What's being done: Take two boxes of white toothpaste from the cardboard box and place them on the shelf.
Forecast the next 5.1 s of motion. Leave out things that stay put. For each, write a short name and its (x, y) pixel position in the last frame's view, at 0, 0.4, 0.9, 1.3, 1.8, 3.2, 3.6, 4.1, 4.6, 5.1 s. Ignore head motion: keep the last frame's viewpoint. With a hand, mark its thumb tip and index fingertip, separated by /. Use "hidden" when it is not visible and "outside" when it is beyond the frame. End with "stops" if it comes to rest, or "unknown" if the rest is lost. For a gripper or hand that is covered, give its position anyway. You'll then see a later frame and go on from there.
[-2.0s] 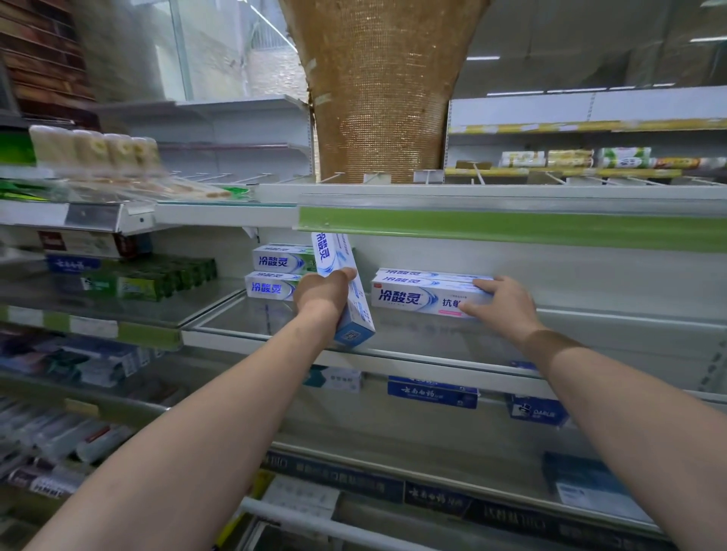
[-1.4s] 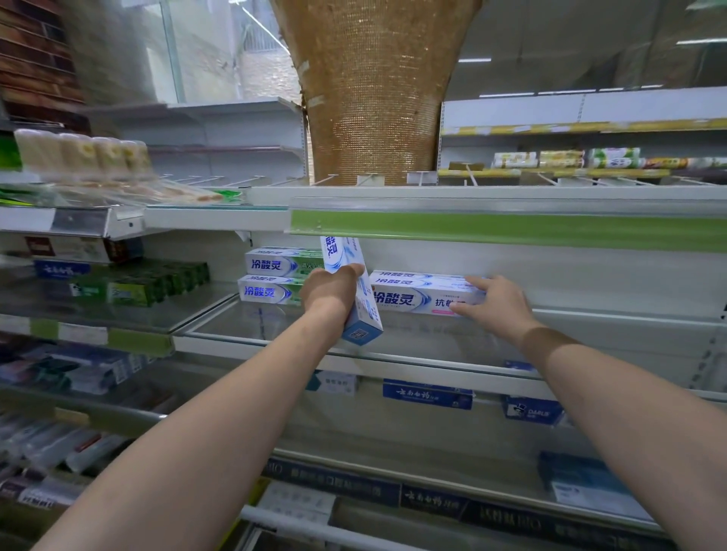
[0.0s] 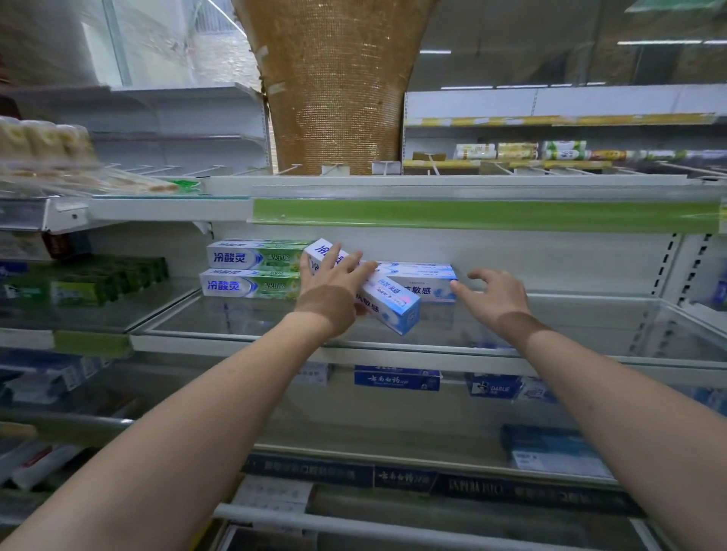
white toothpaste box: (363, 287) (382, 299) (395, 294) (395, 291) (386, 304) stops
left hand: (363, 303)/(372, 259) (401, 311)/(390, 285) (409, 307)/(402, 283) (410, 301)/(403, 276) (326, 269)/(309, 252) outside outside outside outside outside
right hand: (452, 282)/(466, 278) (465, 286)/(477, 276) (485, 293)/(482, 276) (486, 291)/(475, 265) (379, 274)/(370, 250) outside outside outside outside outside

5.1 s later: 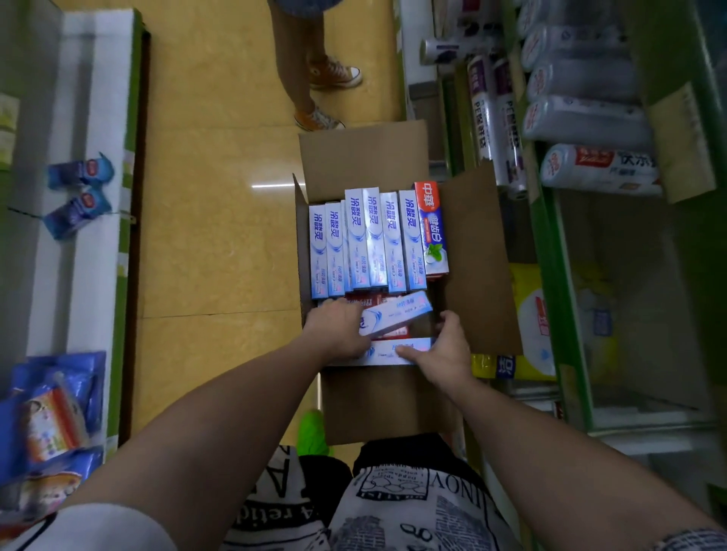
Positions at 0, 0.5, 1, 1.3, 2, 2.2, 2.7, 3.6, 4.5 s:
white toothpaste box: (384, 317) (378, 315) (349, 311) (332, 325) hidden hidden hidden hidden hidden
white toothpaste box: (382, 352) (364, 356) (349, 419) outside hidden hidden hidden hidden hidden
left hand: (374, 338)/(359, 317) (371, 332)/(357, 306) (354, 328)/(326, 302) (320, 364)/(289, 313) unknown
right hand: (395, 348)/(434, 316) (389, 363)/(397, 343) (375, 399)/(426, 416) (434, 504)/outside unknown

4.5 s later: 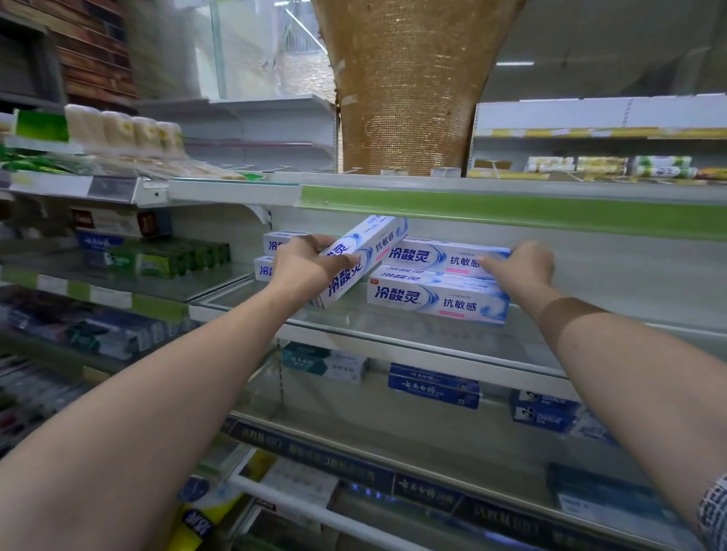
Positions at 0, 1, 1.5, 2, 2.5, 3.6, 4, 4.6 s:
white toothpaste box: (359, 258) (440, 266) stops
white toothpaste box: (445, 258) (442, 231) (442, 231) (442, 231) (442, 231) hidden hidden hidden
left hand: (359, 252)/(338, 242) (420, 254)/(418, 242) (415, 252)/(421, 242) (420, 251)/(425, 242) (376, 257)/(367, 243) outside outside outside
right hand: (478, 257)/(503, 274) (566, 254)/(558, 287) (552, 253)/(539, 293) (549, 246)/(542, 282) (424, 261)/(430, 249) (3, 482)/(27, 448) (12, 541)/(29, 523) outside

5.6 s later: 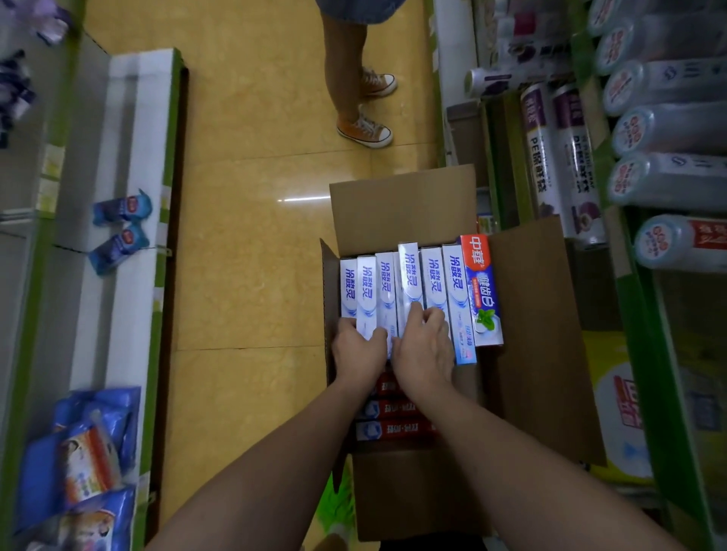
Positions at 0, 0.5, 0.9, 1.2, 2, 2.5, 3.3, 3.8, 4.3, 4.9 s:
white toothpaste box: (367, 302) (365, 307) (369, 316) (354, 317) hidden hidden hidden hidden hidden hidden
white toothpaste box: (411, 291) (411, 294) (415, 320) (442, 317) hidden hidden hidden hidden hidden hidden
left hand: (377, 328)/(363, 322) (382, 334)/(368, 319) (385, 346)/(373, 331) (381, 357)/(363, 326) unknown
right hand: (393, 335)/(414, 309) (397, 336)/(418, 301) (420, 365)/(439, 351) (445, 397)/(465, 363) unknown

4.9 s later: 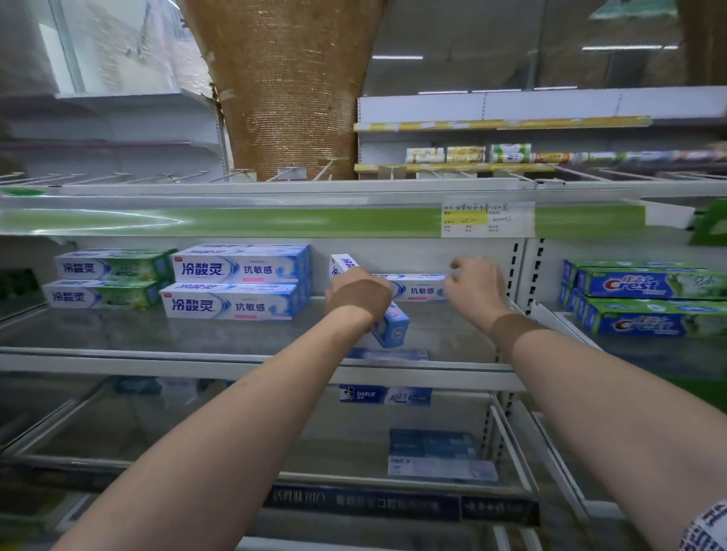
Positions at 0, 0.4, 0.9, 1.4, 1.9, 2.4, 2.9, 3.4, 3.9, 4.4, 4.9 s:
white toothpaste box: (368, 300) (401, 325) (403, 309) (399, 295) (401, 292) (402, 292) (394, 297) stops
left hand: (377, 286)/(379, 291) (398, 312)/(396, 321) (419, 309)/(395, 296) (414, 295)/(395, 284) (420, 293)/(399, 278) (407, 290)/(389, 279) (217, 307)/(196, 291) outside outside outside outside
right hand: (453, 274)/(453, 266) (475, 281)/(474, 279) (485, 284)/(480, 285) (489, 283)/(486, 282) (487, 281)/(483, 282) (455, 280)/(451, 279) (265, 301)/(261, 288) outside outside outside outside

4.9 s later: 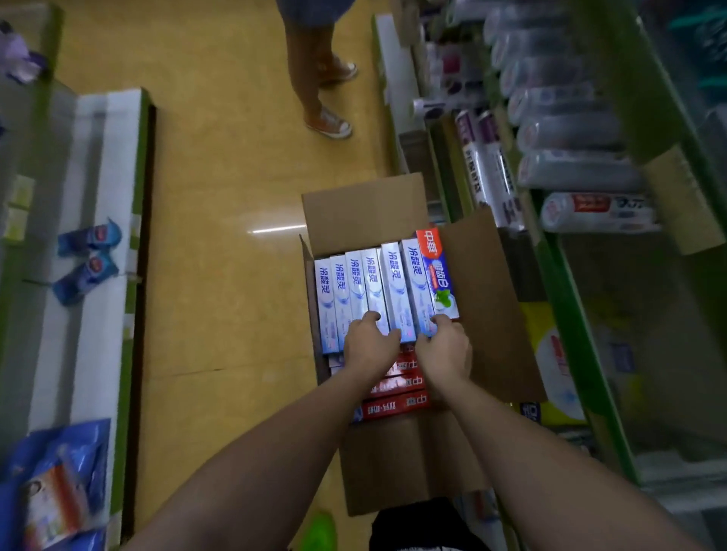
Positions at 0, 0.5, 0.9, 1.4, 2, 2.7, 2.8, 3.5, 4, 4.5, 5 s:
white toothpaste box: (398, 292) (396, 288) (389, 293) (375, 298) (365, 274) hidden hidden hidden hidden hidden hidden
left hand: (396, 325)/(375, 311) (417, 301)/(389, 297) (401, 316)/(386, 313) (385, 315)/(369, 314) (373, 296)/(355, 296) unknown
right hand: (425, 332)/(434, 318) (417, 323)/(435, 309) (414, 336)/(429, 321) (409, 329)/(428, 320) (419, 333)/(438, 325) unknown

